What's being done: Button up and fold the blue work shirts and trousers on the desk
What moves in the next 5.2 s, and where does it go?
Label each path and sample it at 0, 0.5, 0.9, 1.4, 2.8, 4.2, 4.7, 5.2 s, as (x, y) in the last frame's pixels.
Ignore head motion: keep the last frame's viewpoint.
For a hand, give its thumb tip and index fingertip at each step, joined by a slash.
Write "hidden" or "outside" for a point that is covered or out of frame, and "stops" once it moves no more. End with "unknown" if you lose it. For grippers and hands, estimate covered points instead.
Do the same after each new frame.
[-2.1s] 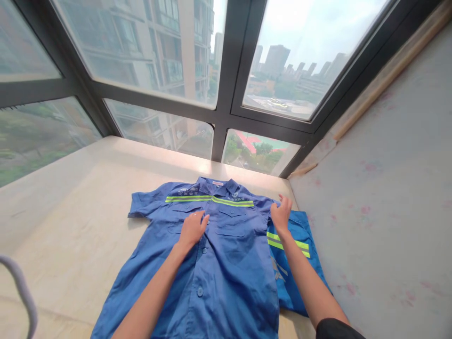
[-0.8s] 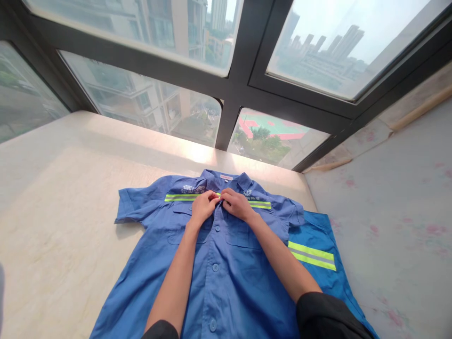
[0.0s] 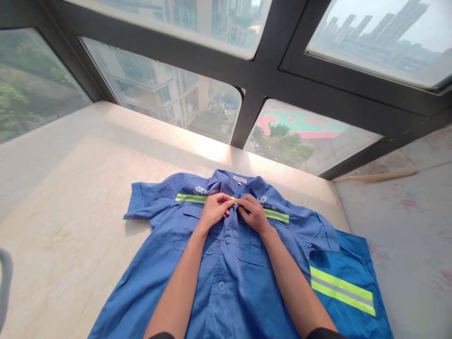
left hand: (237, 201)/(233, 202) (238, 203)/(232, 204) (236, 210)/(233, 206) (232, 209)/(235, 203) (235, 204)/(229, 200) (231, 211)/(236, 202) (232, 211)/(236, 202) (232, 204)/(233, 199)

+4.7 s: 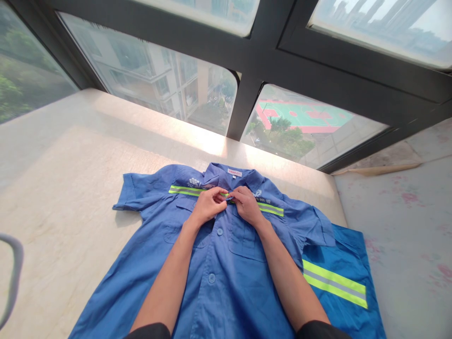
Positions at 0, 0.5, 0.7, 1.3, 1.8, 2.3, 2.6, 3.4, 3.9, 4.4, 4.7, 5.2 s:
blue short-sleeved work shirt: (215, 258) (215, 258) (215, 258) (215, 251) (214, 250) (215, 250) (215, 247) (214, 242) (214, 235) (211, 249) (207, 254) (207, 254)
left hand: (225, 204)/(229, 195) (224, 198)/(226, 193) (223, 197)/(225, 192) (218, 190)/(217, 177) (216, 187)/(202, 176) (205, 185)/(190, 175) (204, 183)/(190, 174) (225, 160)/(225, 153) (241, 164)/(239, 164) (260, 187)/(259, 175) (256, 207)/(255, 188) (248, 195)/(248, 185)
right hand: (234, 197)/(226, 198) (233, 198)/(232, 195) (228, 201)/(227, 201) (236, 193)/(235, 181) (245, 188)/(250, 176) (244, 190)/(252, 180) (244, 189)/(252, 179) (267, 180)/(265, 167) (272, 183)/(269, 183) (280, 203)/(283, 195) (301, 198)/(302, 209) (304, 195)/(302, 199)

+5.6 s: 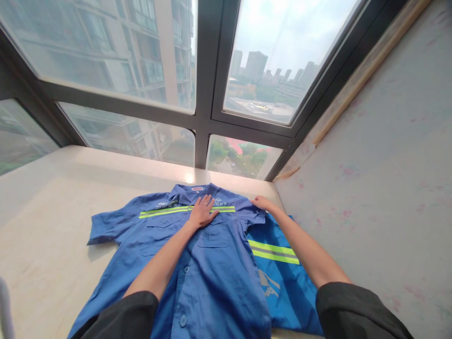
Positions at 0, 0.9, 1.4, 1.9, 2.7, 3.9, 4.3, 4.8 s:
right hand: (252, 202)/(255, 206) (256, 203)/(263, 205) (256, 198)/(262, 204) (263, 210)/(262, 207) (241, 202)/(246, 200) (256, 202)/(259, 200) (255, 216)/(259, 217) (260, 222)/(262, 217)

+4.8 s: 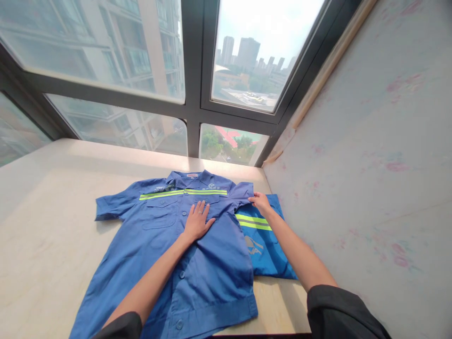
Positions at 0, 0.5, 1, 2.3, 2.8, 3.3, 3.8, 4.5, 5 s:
left hand: (214, 219)/(209, 205) (213, 222)/(207, 208) (232, 216)/(229, 204) unknown
right hand: (247, 200)/(249, 196) (245, 192)/(248, 194) (239, 186)/(239, 183) (220, 209)/(215, 196) (215, 218)/(213, 206) (213, 228)/(218, 211) (177, 206)/(177, 199) (140, 214)/(141, 201) (148, 187)/(149, 186)

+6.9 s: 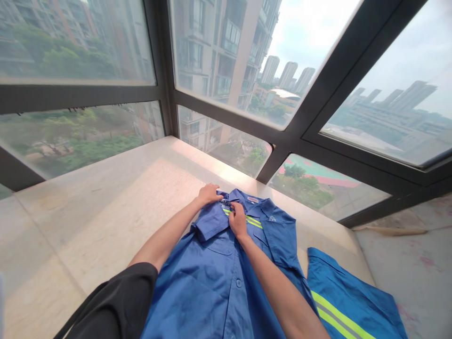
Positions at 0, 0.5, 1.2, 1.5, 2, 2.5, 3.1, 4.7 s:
blue short-sleeved work shirt: (239, 268) (239, 269) (237, 283) (237, 283) (238, 283) (238, 282) (237, 284) (233, 282)
left hand: (220, 194)/(218, 189) (213, 184)/(213, 186) (200, 232)/(194, 216) (187, 227)/(190, 225) (196, 227)/(192, 226) (189, 236)/(185, 247) (176, 244)/(175, 251) (181, 224)/(184, 225)
right hand: (233, 214)/(229, 204) (235, 214)/(231, 205) (219, 214)/(220, 207) (224, 212)/(222, 212) (228, 208)/(225, 208) (225, 210)/(223, 210) (226, 210)/(224, 210) (211, 224)/(210, 226)

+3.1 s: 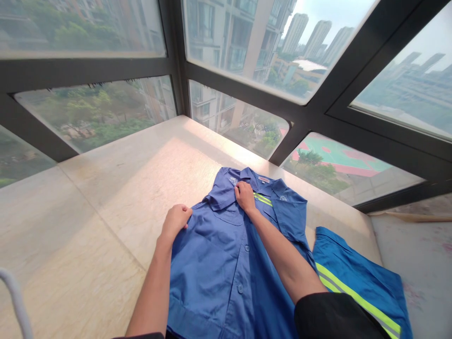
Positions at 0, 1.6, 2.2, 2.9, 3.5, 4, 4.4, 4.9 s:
left hand: (191, 212)/(191, 218) (195, 197)/(197, 198) unknown
right hand: (237, 187)/(235, 187) (223, 198)/(221, 200) (211, 185)/(212, 176) (221, 174)/(221, 168) (268, 226)/(273, 213) (269, 232)/(284, 222) (279, 231)/(290, 223) (316, 242)/(310, 240)

